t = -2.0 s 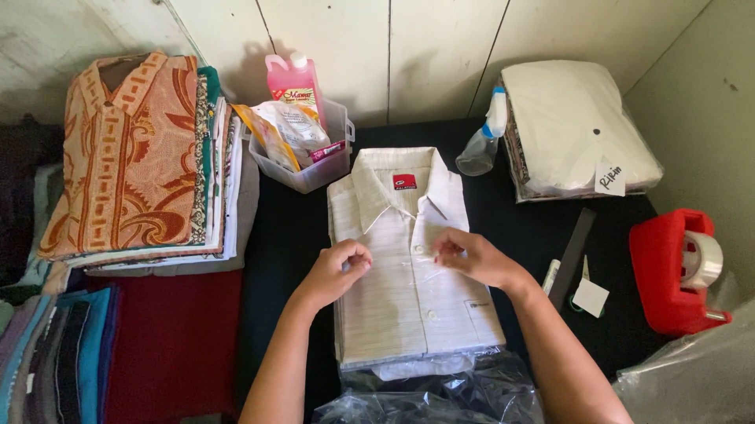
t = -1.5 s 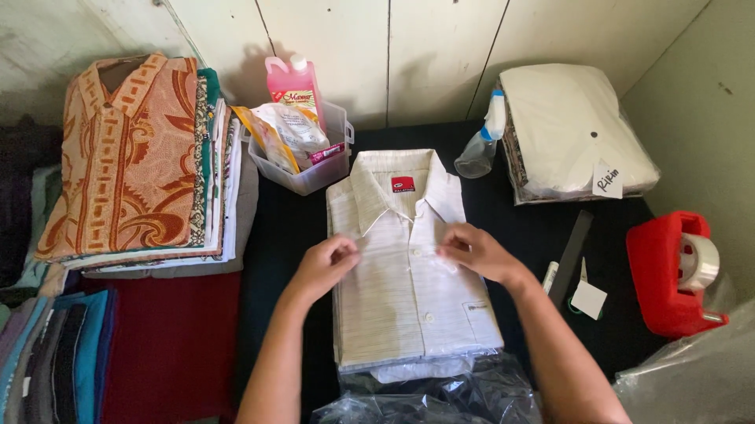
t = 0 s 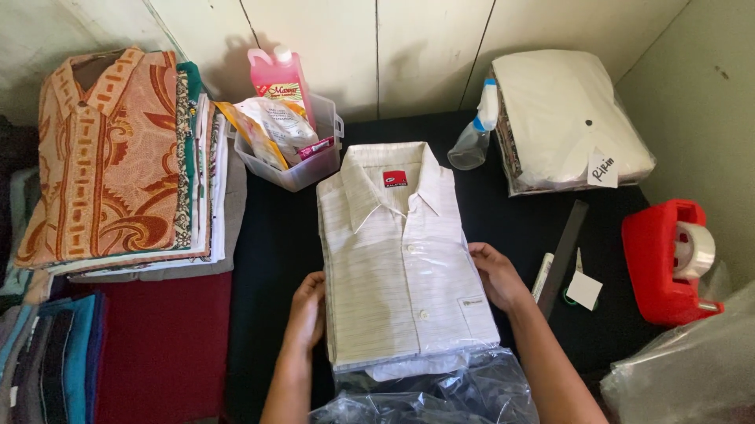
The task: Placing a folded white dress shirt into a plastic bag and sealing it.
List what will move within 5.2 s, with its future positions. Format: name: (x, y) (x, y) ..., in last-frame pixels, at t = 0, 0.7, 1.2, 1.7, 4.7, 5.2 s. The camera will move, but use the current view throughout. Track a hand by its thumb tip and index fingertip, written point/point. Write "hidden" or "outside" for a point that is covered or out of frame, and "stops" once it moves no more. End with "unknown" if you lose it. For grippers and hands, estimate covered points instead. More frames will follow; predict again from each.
left hand: (327, 281)/(329, 277) (323, 271)/(327, 269) (321, 288)/(337, 283) (318, 271)/(350, 271) unknown
right hand: (471, 249)/(466, 248) (468, 242)/(464, 244) (483, 253)/(463, 254) (478, 249)/(453, 261) (466, 244)/(457, 246) (468, 237)/(465, 238)

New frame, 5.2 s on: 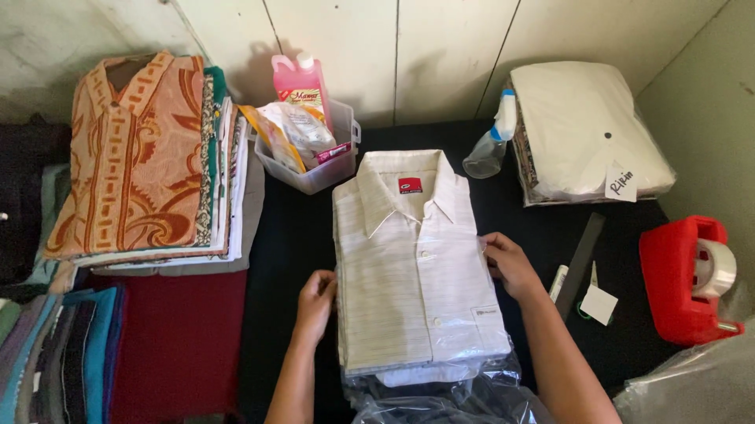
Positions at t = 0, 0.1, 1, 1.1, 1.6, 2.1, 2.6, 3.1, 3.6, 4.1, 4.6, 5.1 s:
clear plastic bag: (427, 359) (428, 361) (424, 354) (425, 356) (425, 362) (428, 355) (446, 389) (442, 410) (432, 368) (423, 321) (423, 313) (425, 315)
left hand: (336, 280)/(338, 280) (334, 273)/(336, 275) (329, 259)/(330, 257) (328, 255)/(330, 254) (328, 257)/(333, 252) (321, 410)/(325, 389) outside outside/(366, 413) (366, 265)/(369, 252) (405, 215)/(415, 206) (419, 215)/(412, 204) (410, 232)/(404, 229)
right hand: (480, 245)/(478, 246) (480, 246)/(478, 247) (478, 236)/(475, 238) (478, 234)/(475, 235) (481, 240)/(478, 235) (560, 365)/(529, 357) outside/(594, 410) (538, 416)/(518, 396) (483, 250)/(478, 241) (439, 205)/(431, 189) (437, 212)/(441, 205) (446, 223)/(449, 219)

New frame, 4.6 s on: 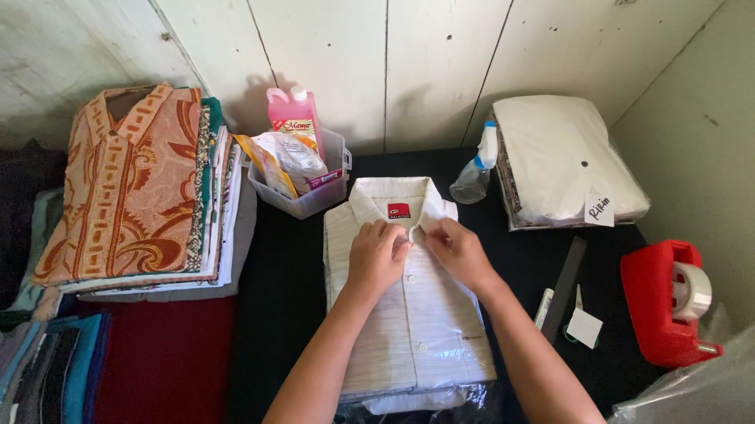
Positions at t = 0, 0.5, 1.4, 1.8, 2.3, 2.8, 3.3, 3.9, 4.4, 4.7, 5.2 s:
clear plastic bag: (413, 347) (415, 350) (411, 344) (413, 344) (414, 343) (413, 335) (413, 325) (414, 318) (415, 312) (414, 314) (412, 318)
left hand: (408, 248)/(401, 237) (400, 265)/(394, 262) (339, 264)/(334, 263) (323, 271)/(324, 263) (331, 275)/(333, 274) (325, 259)/(329, 257) (326, 242)/(331, 240) (355, 245)/(355, 241) (368, 223)/(367, 223) (341, 238)/(339, 232) (327, 253)/(330, 247)
right hand: (426, 244)/(430, 237) (435, 254)/(437, 251) (453, 249)/(453, 247) (463, 255)/(461, 248) (464, 257)/(465, 258) (469, 243)/(467, 241) (469, 230)/(467, 228) (447, 235)/(450, 231) (436, 215)/(443, 215) (459, 222)/(463, 219) (466, 239)/(464, 232)

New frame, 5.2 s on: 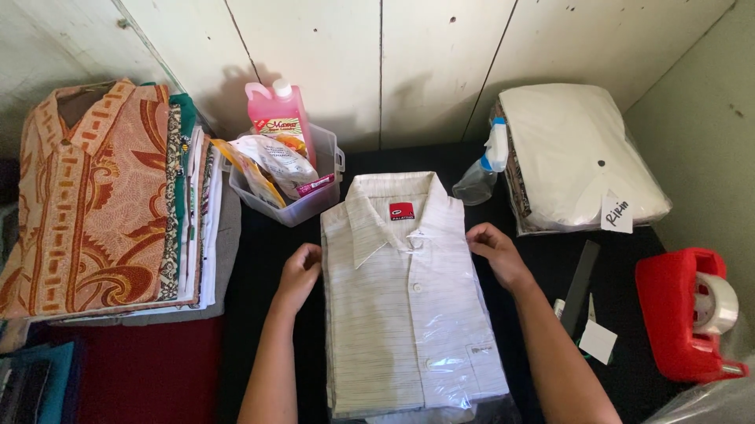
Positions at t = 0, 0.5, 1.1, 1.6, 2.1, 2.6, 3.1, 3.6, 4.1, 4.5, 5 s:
clear plastic bag: (413, 332) (412, 331) (410, 320) (409, 316) (409, 312) (411, 313) (412, 315) (412, 314) (410, 312) (410, 317) (411, 351)
left hand: (320, 262)/(323, 255) (322, 259)/(324, 257) (319, 238)/(322, 239) (316, 239)/(321, 234) (341, 230)/(339, 226) (328, 229)/(328, 229) (321, 243)/(324, 239) (320, 235)/(323, 235) (320, 229)/(325, 230) (320, 289)/(318, 271) (328, 375)/(330, 358)
right hand: (471, 245)/(468, 238) (464, 239)/(462, 239) (471, 228)/(470, 227) (464, 220)/(462, 218) (448, 218)/(451, 213) (457, 220)/(459, 217) (461, 226)/(457, 223) (464, 222)/(461, 223) (461, 221)/(458, 222) (480, 262)/(471, 250) (500, 359)/(479, 342)

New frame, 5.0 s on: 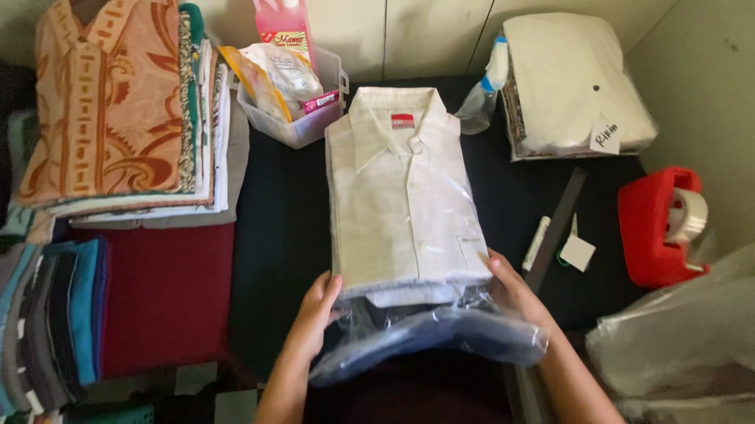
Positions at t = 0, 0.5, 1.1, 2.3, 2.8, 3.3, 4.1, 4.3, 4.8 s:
folded white dress shirt stack: (403, 194) (400, 197) (394, 192) (407, 216) (425, 259) (439, 259) (452, 249) (454, 250) (446, 249)
clear plastic bag: (413, 253) (391, 262) (378, 279) (366, 253) (348, 260) (368, 259) (427, 220) (439, 210) (442, 194)
left hand: (337, 276)/(338, 269) (319, 306)/(298, 277) (246, 368)/(243, 344) (307, 233)/(313, 217) (354, 196)/(363, 185) (348, 331)/(357, 313) (352, 212)/(355, 206) (362, 183)/(368, 183) (379, 124)/(374, 137)
right hand: (491, 254)/(474, 250) (464, 284)/(455, 280) (498, 336)/(483, 332) (497, 205)/(486, 203) (558, 319)/(553, 320) (448, 183)/(443, 170) (504, 229)/(514, 229) (518, 239)/(516, 247) (486, 116)/(510, 87)

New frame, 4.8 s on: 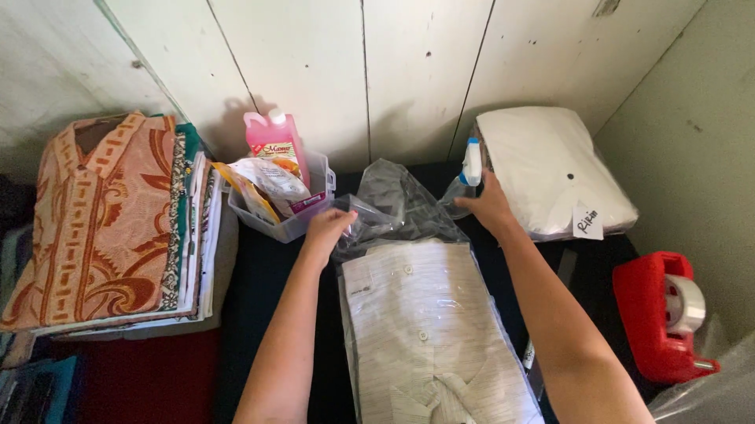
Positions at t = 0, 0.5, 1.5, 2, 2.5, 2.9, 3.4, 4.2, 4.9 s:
clear plastic bag: (419, 289) (409, 278) (407, 273) (413, 280) (418, 289) (412, 293) (420, 300) (421, 310) (423, 319)
left hand: (354, 212)/(351, 224) (363, 183)/(354, 194) (361, 288)/(327, 275) (354, 264)/(333, 256) (365, 304)/(357, 294) (352, 276)/(328, 272) (358, 308)/(339, 294) (348, 289)/(323, 276) (362, 286)/(333, 275)
right hand: (458, 200)/(479, 172) (459, 189)/(495, 179) (478, 258)/(473, 254) (474, 259)/(459, 262) (470, 305)/(475, 293) (469, 259)/(459, 259) (480, 292)/(485, 282) (481, 270)/(485, 263) (481, 269)/(487, 263)

